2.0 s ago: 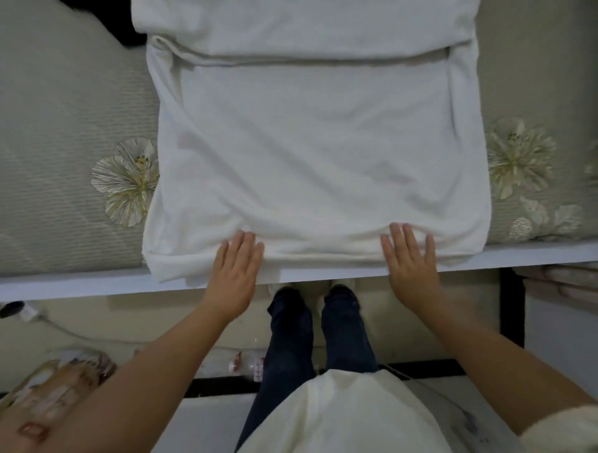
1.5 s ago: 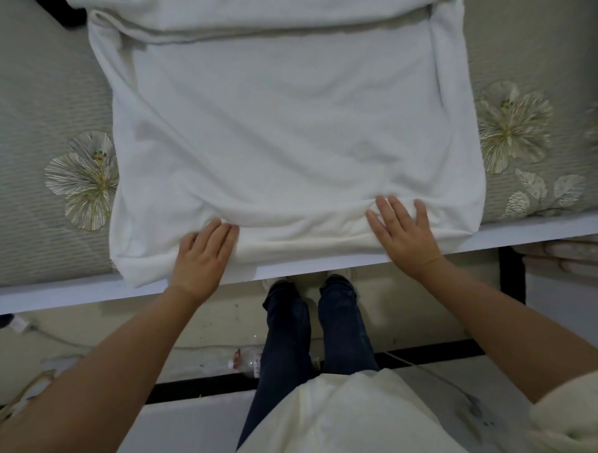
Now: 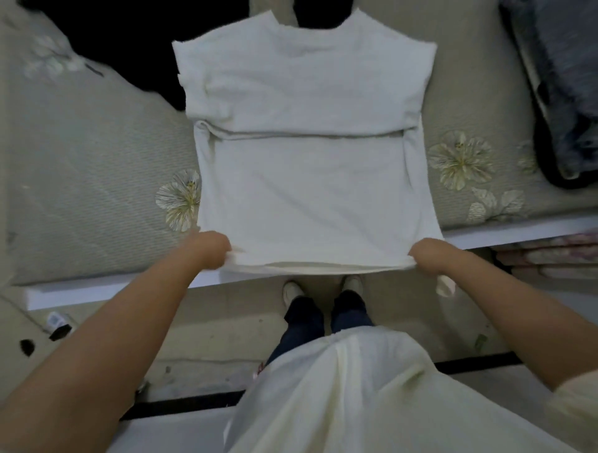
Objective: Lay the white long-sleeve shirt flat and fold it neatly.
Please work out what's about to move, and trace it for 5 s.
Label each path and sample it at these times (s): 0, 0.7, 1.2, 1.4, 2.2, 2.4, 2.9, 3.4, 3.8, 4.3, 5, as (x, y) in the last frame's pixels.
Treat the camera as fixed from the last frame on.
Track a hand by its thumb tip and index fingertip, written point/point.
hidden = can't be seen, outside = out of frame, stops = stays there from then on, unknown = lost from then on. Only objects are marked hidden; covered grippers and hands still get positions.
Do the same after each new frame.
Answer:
white long-sleeve shirt: (308, 149) (334, 141) (327, 139) (327, 139) (327, 139) (327, 139) (326, 135) (362, 119) (312, 125) (259, 126) (252, 123)
left hand: (216, 253)/(224, 254) (204, 69)/(204, 69) (264, 98)/(253, 84) (267, 133)/(246, 128) (267, 168)/(246, 157) (244, 165)/(228, 157) (341, 145)/(358, 124) (433, 129)/(447, 137) (345, 77)/(335, 86) (178, 81)/(196, 75) (183, 120)/(199, 122)
right hand: (416, 260)/(406, 252) (425, 87)/(424, 87) (385, 97)/(392, 85) (383, 122)/(388, 116) (415, 163)/(427, 160) (421, 167)/(441, 159) (423, 169)/(427, 176) (423, 180)/(423, 184) (358, 148)/(357, 153) (183, 169)/(187, 158) (169, 156)/(214, 143)

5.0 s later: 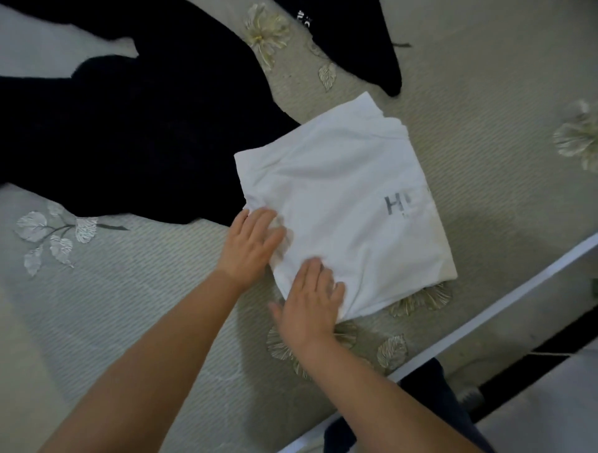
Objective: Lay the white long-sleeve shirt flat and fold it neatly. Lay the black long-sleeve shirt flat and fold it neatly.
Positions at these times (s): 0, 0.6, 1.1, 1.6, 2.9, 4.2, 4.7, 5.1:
white long-sleeve shirt: (346, 207) (349, 201) (548, 159) outside outside stops
black long-sleeve shirt with tan trim: (145, 131) (145, 131) (145, 131) (145, 131) (145, 131) (145, 131) (145, 131) (161, 135)
left hand: (264, 246)/(279, 235) (278, 231)/(296, 202) (452, 148)/(475, 134) outside outside outside (139, 267)/(103, 260) (166, 256)/(153, 255)
right hand: (267, 297)/(311, 253) (324, 290)/(330, 249) outside/(576, 179) outside outside (246, 372)/(193, 269) (195, 197)/(190, 159) (203, 193)/(216, 187)

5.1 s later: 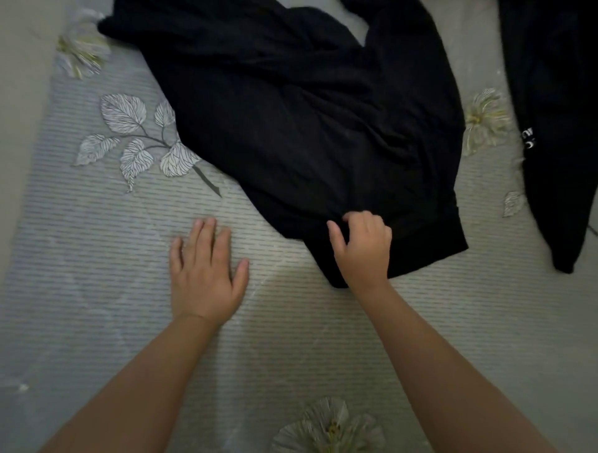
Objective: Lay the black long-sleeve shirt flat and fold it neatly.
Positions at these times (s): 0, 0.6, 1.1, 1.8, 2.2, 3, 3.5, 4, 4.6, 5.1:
black long-sleeve shirt with tan trim: (313, 126) (328, 139) (333, 294) (311, 329) (303, 307) hidden hidden hidden outside (372, 387)
left hand: (243, 259)/(220, 238) (288, 280)/(252, 251) (308, 431)/(306, 420) (168, 309)/(168, 300) (256, 284)/(216, 262) unknown
right hand: (329, 224)/(344, 227) (382, 273)/(379, 273) (451, 427)/(405, 393) (411, 271)/(401, 269) (410, 299)/(408, 298) unknown

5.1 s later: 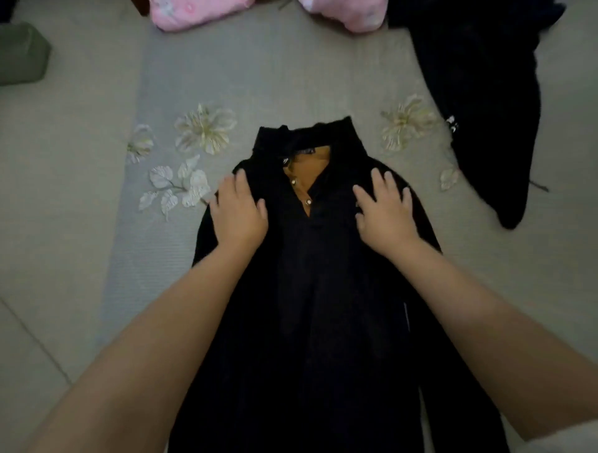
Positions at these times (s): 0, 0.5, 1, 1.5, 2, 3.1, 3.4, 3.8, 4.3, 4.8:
black long-sleeve shirt with tan trim: (313, 322) (319, 304) (297, 314) (321, 315) (322, 311) (311, 307) (306, 295) stops
left hand: (257, 198)/(236, 169) (216, 370)/(192, 352) (147, 369)/(155, 366) (296, 331)/(306, 298) (254, 291)/(255, 260) (216, 203)/(206, 208) (203, 202)/(197, 201) (211, 217)/(215, 214) (183, 211)/(185, 203) (193, 265)/(196, 261)
right hand: (356, 213)/(355, 180) (317, 323)/(322, 292) (277, 345)/(276, 312) (388, 355)/(388, 343) (317, 290)/(308, 270) (436, 294)/(416, 296) (360, 252)/(374, 247) (385, 323)/(384, 319) (414, 240)/(408, 241) (366, 272)/(373, 248)

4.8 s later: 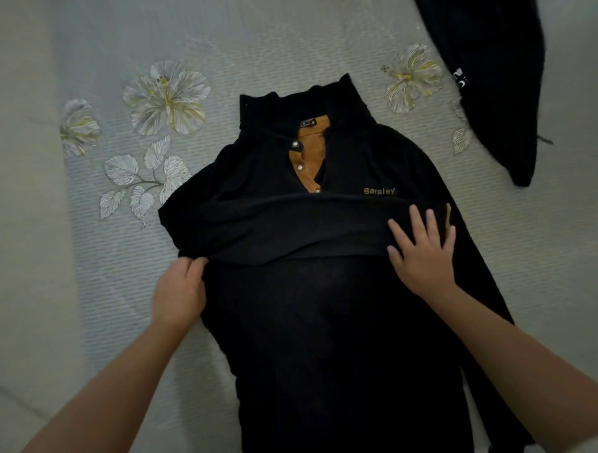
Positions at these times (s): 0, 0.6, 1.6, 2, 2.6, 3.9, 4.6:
black long-sleeve shirt with tan trim: (332, 285) (338, 283) (349, 334) (326, 313) (321, 302) (324, 284) (324, 297)
left hand: (196, 277)/(196, 270) (248, 304)/(248, 286) (338, 320)/(318, 280) (215, 334)/(195, 313) (232, 266)/(245, 262) (253, 273)/(235, 248) outside
right hand: (390, 252)/(394, 225) (473, 303)/(497, 282) (580, 199)/(591, 199) (352, 306)/(337, 290) (402, 257)/(392, 256) (371, 233)/(369, 207) (447, 415)/(453, 379)

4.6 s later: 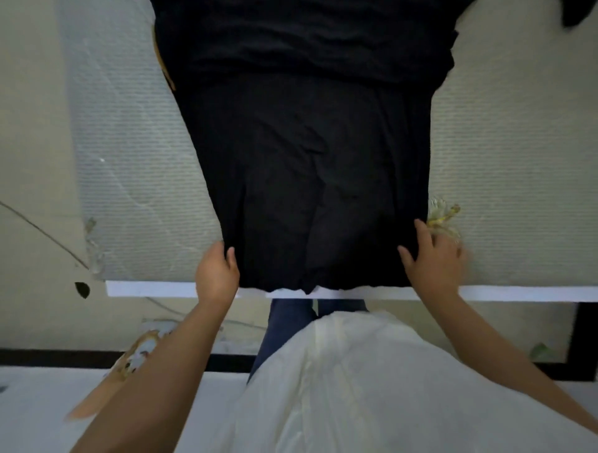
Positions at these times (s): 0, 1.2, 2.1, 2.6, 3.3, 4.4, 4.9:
black long-sleeve shirt with tan trim: (313, 121) (306, 139) (327, 186) (327, 134) (325, 142) (280, 124) (275, 122)
left hand: (226, 247)/(224, 253) (221, 279)/(230, 271) (146, 136)/(156, 126) (232, 72)/(206, 29) (331, 139)/(341, 116) (205, 47)/(220, 53) (196, 132)/(237, 114)
right hand: (403, 248)/(419, 223) (421, 275)/(408, 270) (506, 154)/(492, 136) (438, 71)/(480, 43) (420, 204)/(454, 217) (216, 203)/(219, 189) (174, 196)/(222, 167)

